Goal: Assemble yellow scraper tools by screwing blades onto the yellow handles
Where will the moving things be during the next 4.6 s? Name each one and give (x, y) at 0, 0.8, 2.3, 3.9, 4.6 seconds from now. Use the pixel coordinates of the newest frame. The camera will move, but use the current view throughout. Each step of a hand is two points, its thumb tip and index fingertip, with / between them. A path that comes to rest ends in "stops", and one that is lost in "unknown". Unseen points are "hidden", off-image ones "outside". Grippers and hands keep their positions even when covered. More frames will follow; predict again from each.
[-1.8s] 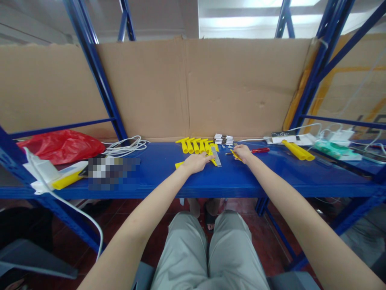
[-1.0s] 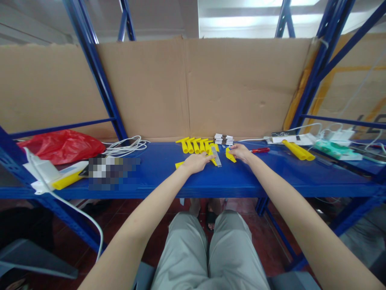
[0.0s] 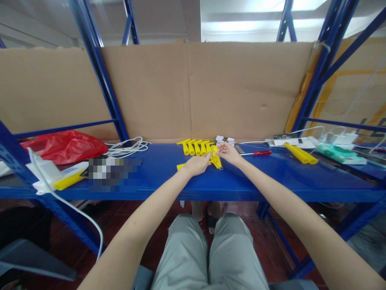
right hand: (215, 154)/(218, 148) (215, 155)/(218, 151) (231, 153)/(227, 152) (226, 151)/(224, 152) (222, 148)/(221, 150)

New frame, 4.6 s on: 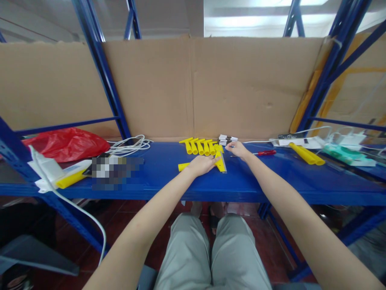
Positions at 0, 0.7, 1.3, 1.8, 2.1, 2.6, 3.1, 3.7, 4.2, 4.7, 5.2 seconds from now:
yellow scraper handle with blade: (207, 164) (206, 164) (206, 164) (206, 164) (207, 164) (207, 164) (204, 162) (202, 161) (199, 158) stops
yellow blade clamp plate: (220, 163) (220, 163) (220, 163) (221, 165) (221, 165) (221, 164) (219, 162) (217, 161) (216, 156) stops
left hand: (215, 163)/(219, 157) (214, 164)/(220, 157) (214, 165)/(220, 159) (216, 165)/(221, 160) (216, 165)/(222, 160) (215, 164)/(221, 160) (212, 161)/(217, 155) (211, 160)/(216, 153) (208, 155)/(214, 149) stops
right hand: (225, 147)/(224, 149) (218, 153)/(219, 156) (218, 153)/(217, 156) (220, 154)/(219, 157) (220, 155)/(219, 156) (220, 152)/(219, 149) (218, 157)/(216, 155) (216, 158)/(215, 156) (216, 151)/(217, 154) (242, 148)/(237, 146) (237, 151)/(232, 149)

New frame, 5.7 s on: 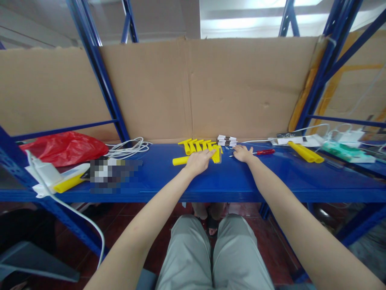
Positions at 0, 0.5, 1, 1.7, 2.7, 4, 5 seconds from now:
yellow scraper handle with blade: (198, 158) (198, 158) (199, 158) (199, 159) (200, 159) (201, 154) (201, 171)
yellow blade clamp plate: (217, 155) (217, 155) (217, 156) (217, 156) (218, 157) (204, 136) (210, 156)
left hand: (207, 157)/(215, 151) (208, 158)/(215, 151) (208, 158)/(216, 152) (208, 158)/(216, 152) (208, 159)/(216, 152) (209, 142)/(209, 139) (213, 161)/(216, 159)
right hand: (233, 151)/(230, 147) (232, 151)/(230, 147) (233, 150)/(230, 148) (236, 152)/(231, 153) (236, 152)/(234, 153) (234, 150)/(233, 150) (217, 157)/(217, 158)

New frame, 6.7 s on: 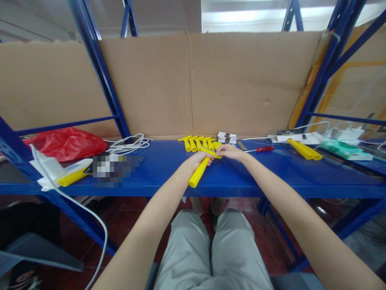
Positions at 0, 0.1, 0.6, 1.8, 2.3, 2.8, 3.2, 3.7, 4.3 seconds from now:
right hand: (216, 154)/(216, 156) (216, 154)/(216, 156) (217, 154)/(217, 155) (216, 157)/(218, 153) (216, 156)/(219, 151) (243, 145)/(242, 143) (253, 152)/(252, 151) (256, 151)/(251, 148) (259, 152)/(259, 152)

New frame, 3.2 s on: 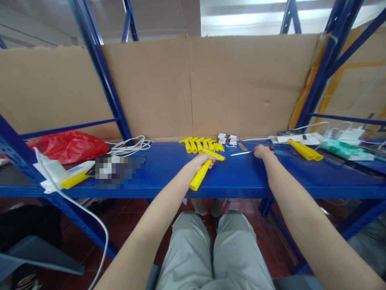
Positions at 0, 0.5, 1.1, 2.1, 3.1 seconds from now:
red-handled screwdriver: (256, 151) (256, 152) (259, 152) (247, 150) (246, 145)
right hand: (254, 152)/(253, 152) (257, 152)/(252, 149) (259, 153)/(260, 153) (247, 150)/(246, 150) (248, 146)/(245, 145)

